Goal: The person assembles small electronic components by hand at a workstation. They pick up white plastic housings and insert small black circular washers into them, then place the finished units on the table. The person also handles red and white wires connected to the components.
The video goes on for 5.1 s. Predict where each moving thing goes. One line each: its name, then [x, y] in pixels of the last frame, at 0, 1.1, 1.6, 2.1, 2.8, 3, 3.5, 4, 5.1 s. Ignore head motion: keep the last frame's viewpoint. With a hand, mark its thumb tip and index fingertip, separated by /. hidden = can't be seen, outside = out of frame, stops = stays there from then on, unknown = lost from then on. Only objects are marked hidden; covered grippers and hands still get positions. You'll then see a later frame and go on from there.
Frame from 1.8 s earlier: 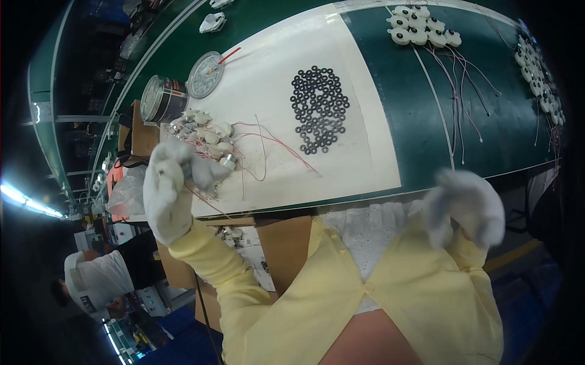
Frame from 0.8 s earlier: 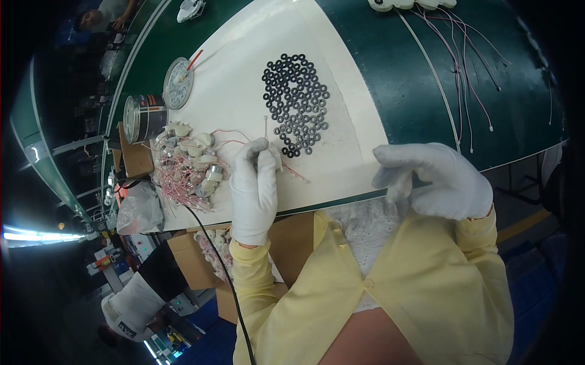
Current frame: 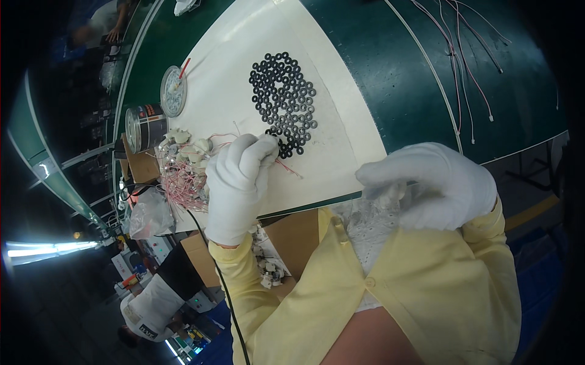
white motor housing with wires: [271, 155] [266, 156] [266, 154] [240, 168] [263, 148] [264, 147] [265, 149] [269, 148] [456, 35]
left hand: [270, 152]/[269, 142] [262, 160]/[265, 148] [264, 160]/[266, 148] [236, 168]/[233, 149] [264, 150]/[261, 139] [265, 151]/[264, 141] [264, 155]/[261, 141] [268, 153]/[263, 144] [256, 179]/[275, 160]
right hand: [395, 227]/[360, 177] [389, 235]/[357, 198] [389, 228]/[357, 195] [383, 199]/[353, 171] [370, 192]/[339, 175] [370, 196]/[340, 178] [365, 208]/[341, 186] [364, 209]/[341, 188] [414, 51]/outside

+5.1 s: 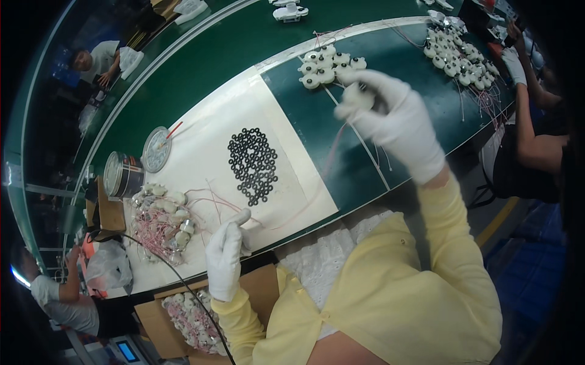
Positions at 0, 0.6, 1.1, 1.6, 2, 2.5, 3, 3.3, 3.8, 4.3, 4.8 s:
white motor housing with wires: [357, 99] [349, 49] [332, 48] stops
white motor housing with wires: hidden hidden hidden hidden hidden hidden hidden hidden [191, 176] [148, 147] [121, 132]
left hand: [229, 222]/[242, 213] [219, 227]/[229, 217] [199, 234]/[210, 223] [202, 235]/[206, 220] [209, 242]/[212, 231] [208, 246]/[214, 234] [191, 230]/[179, 219] [205, 219]/[189, 209] stops
right hand: [336, 114]/[340, 82] [358, 58]/[340, 44] outside unknown

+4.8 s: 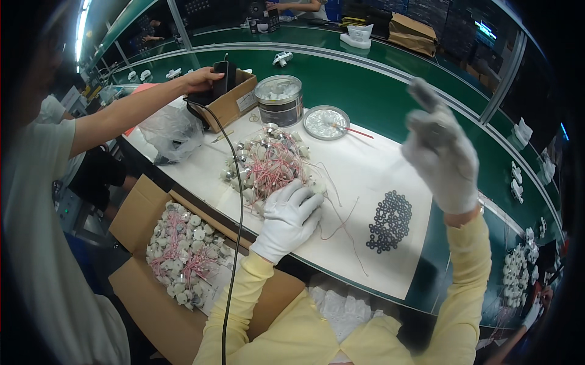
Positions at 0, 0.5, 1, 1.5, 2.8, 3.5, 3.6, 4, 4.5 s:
white motor housing with wires: [422, 132] [477, 253] [480, 293] [460, 292] [411, 251] [406, 256] [405, 255] [400, 252] [399, 270]
white motor housing with wires: [315, 185] [315, 185] [315, 185] [323, 188] [312, 261] [302, 254] stops
left hand: [318, 212]/[321, 197] [289, 216]/[296, 198] [295, 201]/[298, 186] [323, 186]/[320, 179] [322, 262]/[326, 255] [308, 245]/[304, 254] [309, 246]/[305, 254] [307, 251]/[308, 254] [308, 253]/[309, 254]
right hand: [459, 123]/[416, 86] [500, 240]/[471, 220] [500, 279]/[477, 283] [478, 263]/[448, 283] [415, 247]/[412, 240] [408, 254]/[407, 245] [406, 254]/[406, 244] [402, 256]/[404, 242] [396, 272]/[405, 260]

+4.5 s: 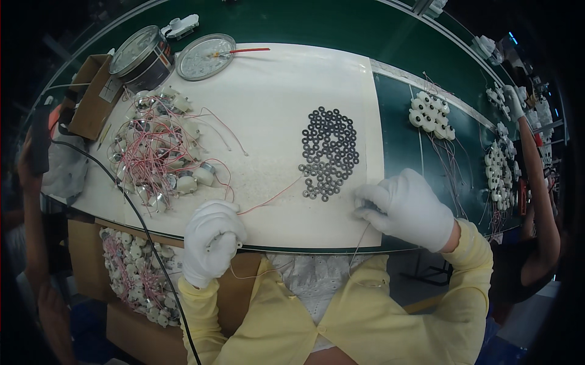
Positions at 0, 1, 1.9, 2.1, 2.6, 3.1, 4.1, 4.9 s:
white motor housing with wires: [363, 204] [381, 178] [454, 124] [441, 121] [450, 122] stops
white motor housing with wires: [234, 242] [226, 243] [226, 238] [226, 239] [290, 227] [371, 207] [384, 176] [371, 162]
white motor housing with wires: [205, 174] [205, 174] [205, 174] [205, 174] [205, 174] [205, 174] [249, 194] [249, 221]
left hand: [234, 236]/[237, 235] [230, 230]/[232, 233] [228, 225]/[229, 230] [226, 226]/[227, 231] [279, 264]/[272, 250] [379, 231]/[392, 213] [260, 186]/[249, 178] [250, 208]/[246, 202]
right hand: [359, 214]/[365, 196] [376, 188]/[387, 166] [454, 135]/[449, 114] [449, 130]/[443, 104] [470, 121]/[469, 97] [373, 175]/[340, 192] [382, 181]/[387, 164] [373, 168]/[369, 152]

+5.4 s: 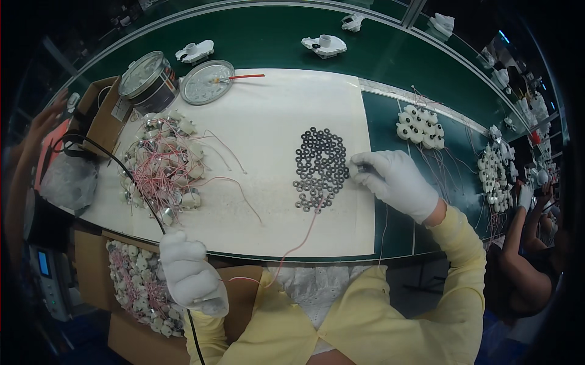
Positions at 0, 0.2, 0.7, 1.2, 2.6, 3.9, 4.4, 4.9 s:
white motor housing with wires: [356, 170] [359, 172] [352, 180] [355, 199] [458, 136] [439, 122] stops
white motor housing with wires: [212, 301] [239, 291] [264, 269] [260, 269] [251, 257] [251, 254] [260, 264] [379, 224]
left hand: [222, 304]/[213, 278] [259, 294]/[246, 273] [274, 268]/[276, 251] [269, 266]/[272, 250] [264, 254]/[265, 243] [257, 250]/[264, 238] [273, 259]/[276, 250] [356, 221]/[348, 181]
right hand: [360, 175]/[356, 164] [356, 169]/[356, 167] [344, 179]/[358, 177] [350, 202]/[372, 200] [454, 139]/[452, 125] [437, 118]/[437, 121] [453, 96]/[444, 95] [354, 180]/[330, 219]

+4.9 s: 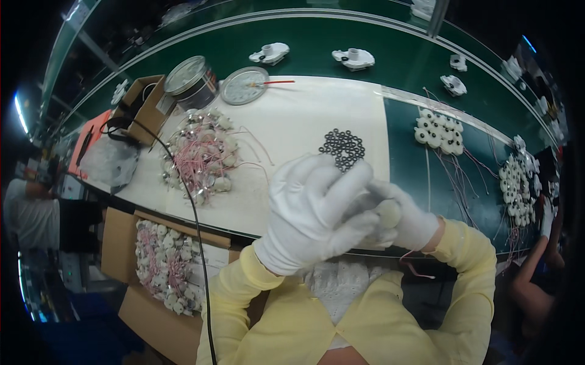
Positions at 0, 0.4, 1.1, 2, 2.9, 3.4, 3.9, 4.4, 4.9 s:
white motor housing with wires: [387, 214] [427, 185] [429, 195] [385, 169] [375, 167] [375, 187] [401, 181] [414, 176] [468, 140]
white motor housing with wires: hidden hidden [253, 147] [279, 202] [281, 199] [280, 202] [277, 205] [268, 207] [248, 223]
left hand: [362, 207]/[355, 169] [218, 125]/[205, 109] [261, 143]/[255, 131] [281, 198]/[275, 192] [280, 203]/[278, 186] [278, 202]/[279, 186] [275, 204]/[277, 186] [271, 204]/[273, 183] [261, 224]/[251, 190]
right hand: [368, 176]/[345, 211] [429, 149]/[406, 187] [417, 199]/[412, 188] [383, 162]/[379, 163] [367, 168]/[377, 166] [371, 192]/[384, 186] [404, 165]/[408, 162] [406, 181]/[416, 169] [470, 148]/[463, 129]

